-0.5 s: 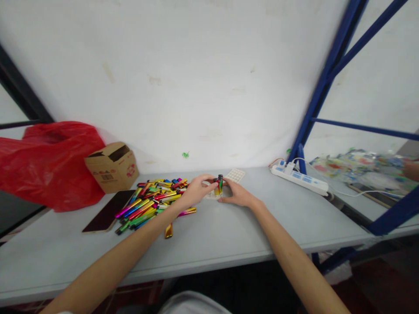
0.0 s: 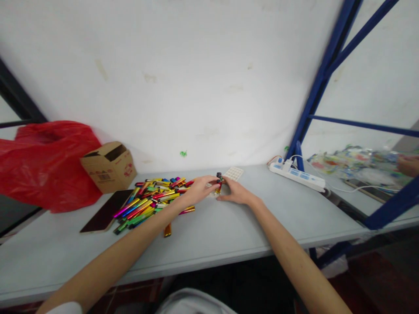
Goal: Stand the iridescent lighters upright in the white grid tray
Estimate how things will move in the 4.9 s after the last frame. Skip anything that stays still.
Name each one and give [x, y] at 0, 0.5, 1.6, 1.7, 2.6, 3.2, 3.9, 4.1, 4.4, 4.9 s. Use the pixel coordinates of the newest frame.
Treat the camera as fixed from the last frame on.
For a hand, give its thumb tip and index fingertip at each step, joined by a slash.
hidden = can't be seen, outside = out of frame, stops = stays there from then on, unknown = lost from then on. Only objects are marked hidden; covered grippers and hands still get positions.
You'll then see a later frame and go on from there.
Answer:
red-gold iridescent lighter: hidden hidden [190, 183] [192, 184] [190, 190] [195, 187] [219, 187] stops
left hand: [220, 186]/[222, 184] [206, 180]/[206, 179] [192, 176]/[195, 182] [192, 175]/[197, 185] [198, 185]/[189, 192] [205, 187]/[199, 185] [218, 189]/[222, 186] [219, 191]/[225, 186] [215, 188]/[217, 178] [187, 189]/[188, 189]

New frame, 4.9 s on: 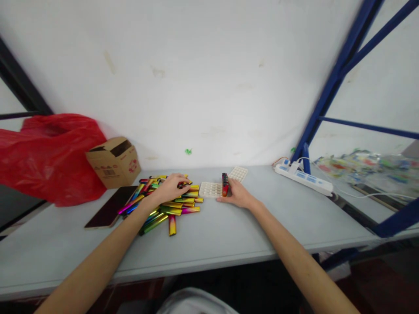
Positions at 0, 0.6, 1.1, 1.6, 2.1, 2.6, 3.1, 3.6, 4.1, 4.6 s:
gold iridescent lighter: hidden [187, 184] [192, 176] [193, 183] [194, 187] [194, 188] [195, 186] [219, 176] [221, 180] [220, 180]
left hand: [191, 188]/[192, 187] [191, 188]/[192, 187] [194, 177]/[194, 172] [199, 176]/[198, 181] [201, 178]/[194, 189] [202, 183]/[195, 191] [204, 179]/[199, 182] [222, 172]/[219, 172] [219, 181]/[221, 176] [185, 181]/[189, 182]

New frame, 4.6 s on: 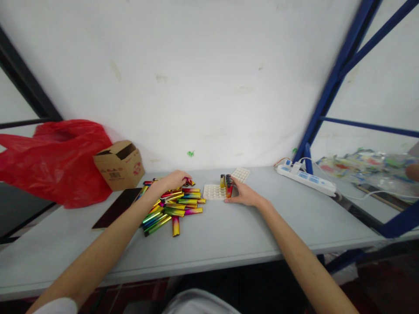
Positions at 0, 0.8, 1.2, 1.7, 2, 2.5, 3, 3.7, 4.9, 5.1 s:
red-gold iridescent lighter: [188, 181] [192, 177] [204, 185] [199, 186] [198, 189] [199, 188] [204, 185] [223, 183] stops
left hand: [187, 182]/[192, 184] [195, 174]/[194, 180] [204, 182]/[202, 189] [206, 181]/[204, 190] [205, 186]/[197, 195] [210, 187]/[203, 196] [210, 182]/[208, 184] [225, 183]/[228, 181] [193, 186]/[194, 187] [196, 175]/[194, 173]

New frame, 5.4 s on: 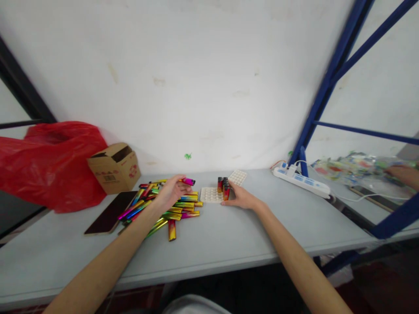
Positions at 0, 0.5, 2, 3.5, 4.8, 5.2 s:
magenta-gold iridescent lighter: [187, 181] [194, 185] [194, 189] [220, 188] stops
red-gold iridescent lighter: hidden hidden hidden [184, 187] [192, 187] [190, 186]
left hand: [188, 176]/[187, 179] [196, 186]/[196, 178] [199, 184]/[198, 190] [190, 191]/[191, 189] [192, 174]/[197, 182] [191, 178]/[189, 190]

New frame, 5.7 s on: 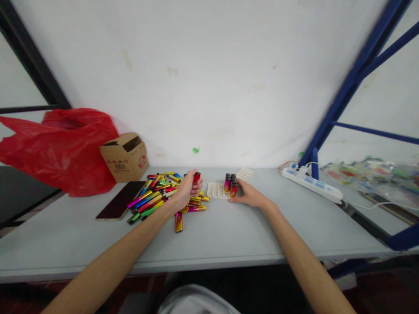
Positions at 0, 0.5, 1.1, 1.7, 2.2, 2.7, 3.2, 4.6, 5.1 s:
red-gold iridescent lighter: [196, 181] [196, 182] [223, 185] [228, 185] [227, 186] [227, 186] [227, 186] [227, 186] hidden
blue-gold iridescent lighter: hidden hidden [189, 178] [189, 178] [197, 175] [204, 173] [203, 183] [207, 183] [224, 187]
left hand: [199, 173]/[197, 184] [200, 174]/[199, 184] [225, 182]/[226, 181] [230, 188]/[235, 182] [192, 176]/[190, 172] [208, 167]/[206, 167] [204, 173]/[208, 184] [211, 177]/[212, 181] [227, 190]/[229, 186]

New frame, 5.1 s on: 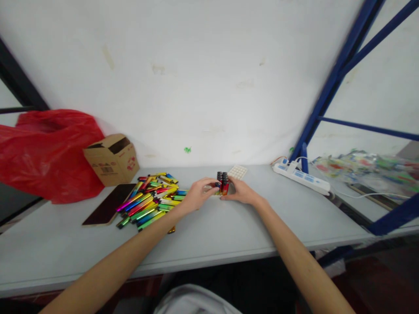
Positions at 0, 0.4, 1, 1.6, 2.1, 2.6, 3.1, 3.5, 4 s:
blue-gold iridescent lighter: hidden hidden hidden hidden [182, 188] [189, 181] [196, 177] [196, 182] [195, 182]
left hand: [219, 189]/[221, 184] [223, 190]/[226, 185] [216, 190]/[216, 187] [189, 191]/[189, 193] [187, 193]/[188, 195] [189, 180]/[188, 181] [195, 172]/[197, 174] [200, 173]/[203, 177] [201, 173]/[193, 186]

